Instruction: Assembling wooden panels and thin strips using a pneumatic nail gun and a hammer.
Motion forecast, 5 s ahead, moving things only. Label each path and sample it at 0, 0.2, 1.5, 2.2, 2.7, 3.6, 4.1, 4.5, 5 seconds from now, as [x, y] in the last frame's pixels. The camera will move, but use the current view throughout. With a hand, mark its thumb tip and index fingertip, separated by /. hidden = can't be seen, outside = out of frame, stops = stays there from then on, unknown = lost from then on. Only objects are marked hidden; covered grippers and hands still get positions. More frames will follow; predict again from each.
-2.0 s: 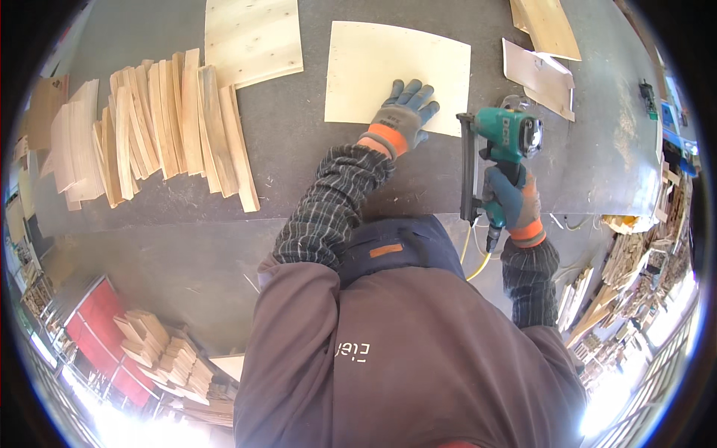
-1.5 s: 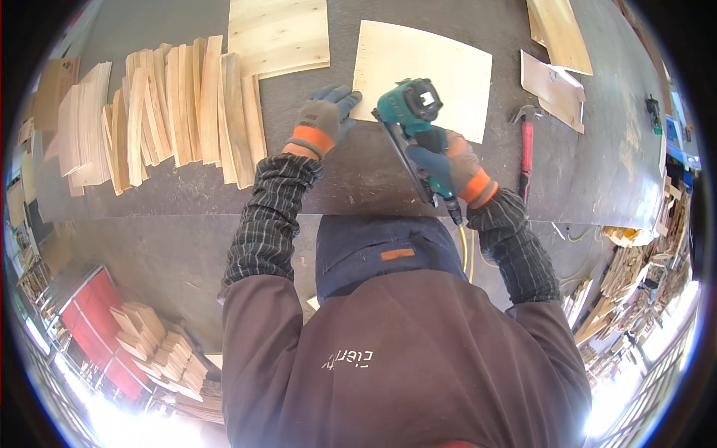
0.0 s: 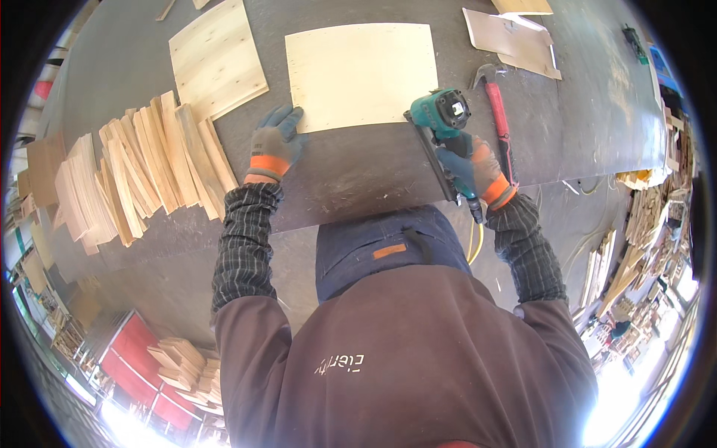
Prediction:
teal pneumatic nail gun: [445, 134] [456, 137] [535, 124] stops
red-handled claw hammer: [497, 114] [497, 114] [532, 114] [478, 135] [469, 139] [510, 125] stops
plain pale plywood panel: [361, 76] [364, 75] [370, 72] [367, 73] [360, 72] [384, 100] outside outside outside
left hand: [301, 133]/[300, 112] [303, 133]/[301, 112] [404, 86]/[400, 63] [408, 84]/[401, 60] [404, 91]/[393, 63] [315, 137]/[308, 139] [359, 95]/[336, 83] [289, 90]/[297, 95] [253, 89]/[265, 94]
right hand: [442, 154]/[440, 146] [456, 156]/[453, 146] [510, 146]/[509, 139] [478, 160]/[483, 161] [473, 161]/[480, 160] [433, 115]/[432, 123] [546, 33]/[530, 26] [536, 21]/[528, 20] [481, 2]/[478, 6]

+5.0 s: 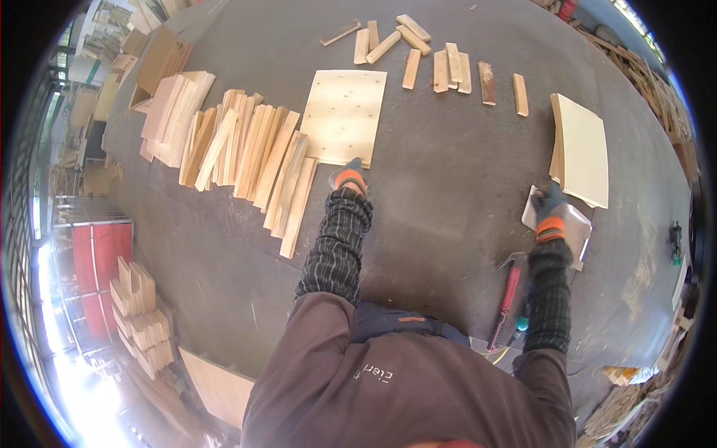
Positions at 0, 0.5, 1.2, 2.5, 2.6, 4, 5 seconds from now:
knotty striped plywood panel: [345, 115] [345, 115] [338, 113] [369, 137] [382, 147] [434, 211] [439, 212]
left hand: [353, 156]/[358, 165] [330, 178]/[316, 170] [341, 171]/[328, 154] [355, 176]/[360, 181] [364, 186]/[369, 190] [384, 255]/[375, 228] [376, 242]/[380, 233]
right hand: [552, 180]/[548, 182] [391, 149]/[394, 154] [378, 150]/[382, 154] [381, 174]/[387, 172] [395, 179]/[398, 176] [427, 259]/[431, 258] [485, 248]/[483, 251]

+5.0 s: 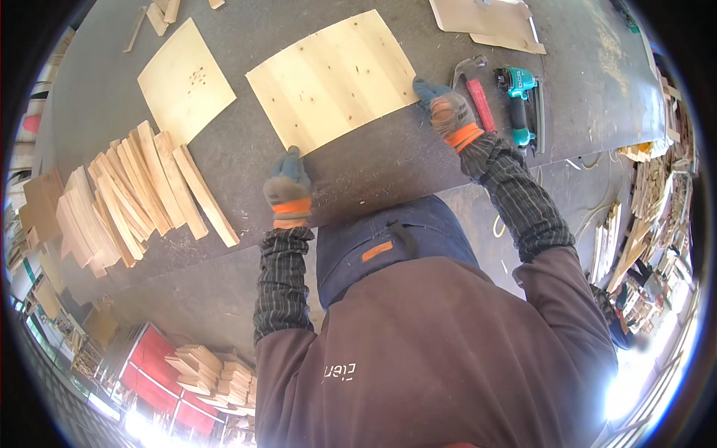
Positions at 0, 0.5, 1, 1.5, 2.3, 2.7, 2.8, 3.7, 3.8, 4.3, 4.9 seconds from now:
teal pneumatic nail gun: [521, 103] [521, 103] [521, 103] [521, 96] [457, 109] [465, 113] [471, 114] [352, 152] [344, 154] [333, 158] [392, 137]
left hand: [302, 161]/[298, 150] [301, 157]/[293, 146] [381, 122]/[378, 104] [380, 119]/[378, 106] [379, 118]/[376, 106] [380, 119]/[377, 107] [378, 119]/[374, 105] [308, 157]/[299, 143] stops
right hand: [422, 85]/[424, 90] [418, 80]/[425, 97] [429, 99]/[433, 94] [511, 105]/[526, 93] [452, 124]/[444, 118] [462, 131]/[453, 122] [467, 133]/[458, 122] [360, 174]/[362, 166] [351, 175]/[354, 168] [342, 178]/[344, 170] [395, 156]/[393, 148]

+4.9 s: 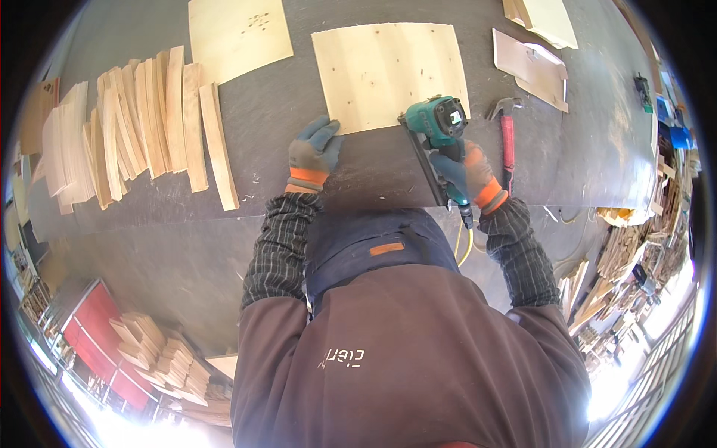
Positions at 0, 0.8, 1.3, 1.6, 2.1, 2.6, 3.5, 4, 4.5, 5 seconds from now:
teal pneumatic nail gun: [439, 141] [490, 137] [546, 144] [541, 148] [528, 154] [522, 164] [526, 143] stops
knotty striped plywood panel: [390, 76] [387, 73] [402, 78] [397, 88] stops
short wooden block with a knot: hidden hidden outside outside outside outside [328, 67] [310, 95] [333, 81] [304, 112]
left hand: [342, 135]/[338, 123] [337, 137]/[336, 124] [346, 140]/[342, 129] [336, 153]/[333, 138] outside outside [328, 55]/[321, 44] [313, 93]/[307, 75] [315, 109]/[312, 94] [277, 101]/[260, 90]
right hand: [437, 159]/[433, 152] [479, 152]/[474, 146] [534, 150]/[538, 144] [530, 155]/[533, 157] [516, 174]/[519, 176] [514, 186]/[517, 185] [522, 160]/[522, 158] [522, 156]/[524, 155] stops

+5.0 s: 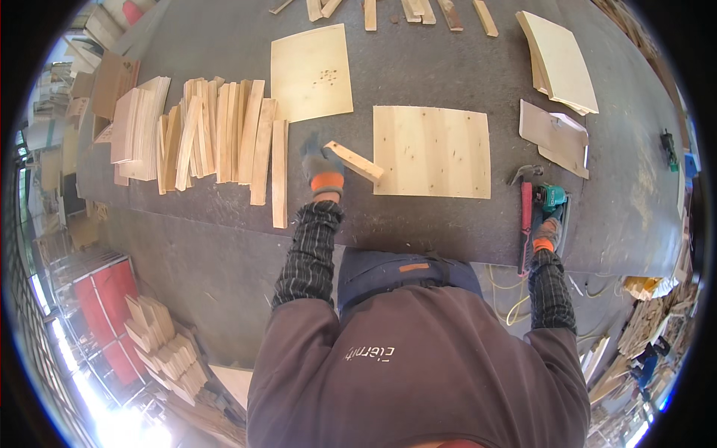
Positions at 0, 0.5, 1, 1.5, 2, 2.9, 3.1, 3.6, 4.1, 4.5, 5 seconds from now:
knotty striped plywood panel: [432, 151] [432, 151] [435, 150] [432, 148] [420, 163] [418, 168] [418, 168] [416, 171] stops
short wooden block with a knot: [354, 161] [349, 162] [370, 150] [370, 145] [369, 158] [368, 155] [368, 153] [368, 155] [369, 155] [368, 154] [361, 156]
left hand: [334, 148]/[321, 135] [339, 159]/[316, 151] [376, 148]/[372, 147] [375, 143]/[382, 139] [375, 161]/[393, 157] [370, 163]/[388, 161] [370, 162]/[390, 160] [365, 167]/[386, 166] [370, 163]/[383, 163] [371, 164]/[383, 163] [374, 168]/[382, 173]
right hand: [548, 222]/[550, 220] [535, 207]/[553, 192] [410, 195]/[412, 155] [419, 191]/[413, 162] [412, 205]/[405, 175] [408, 208]/[402, 177] [408, 208]/[401, 177] [408, 210]/[402, 180] [408, 210]/[400, 181] [408, 210]/[401, 180] [430, 224]/[445, 184]

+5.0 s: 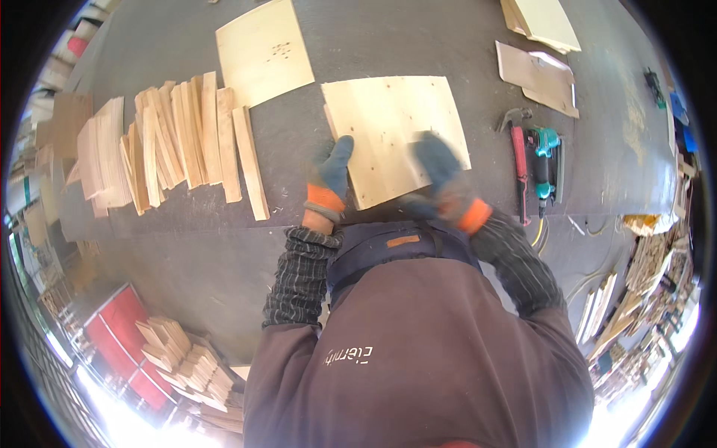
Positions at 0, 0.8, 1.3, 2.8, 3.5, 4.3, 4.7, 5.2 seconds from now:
teal pneumatic nail gun: [546, 161] [543, 159] [419, 174] [392, 123] [380, 129] [401, 162] [504, 199] [550, 227]
knotty striped plywood panel: [395, 137] [412, 130] [422, 122] [416, 126] [414, 120] [411, 115] [411, 126] [411, 126]
short wooden block with a knot: [332, 127] [342, 131] [353, 133] [346, 131] [339, 130] hidden hidden hidden
left hand: [349, 136]/[360, 140] [360, 137]/[371, 141] [375, 138]/[385, 142] [377, 142]/[373, 133] [378, 183]/[362, 164] [375, 184]/[362, 162] [343, 73]/[324, 65] outside/[315, 0]
right hand: [422, 187]/[431, 141] [540, 167]/[537, 162] [433, 203]/[427, 193] [397, 136]/[397, 137] [383, 141]/[387, 146] [412, 180]/[411, 179] [501, 215]/[499, 208] [539, 233]/[543, 222]

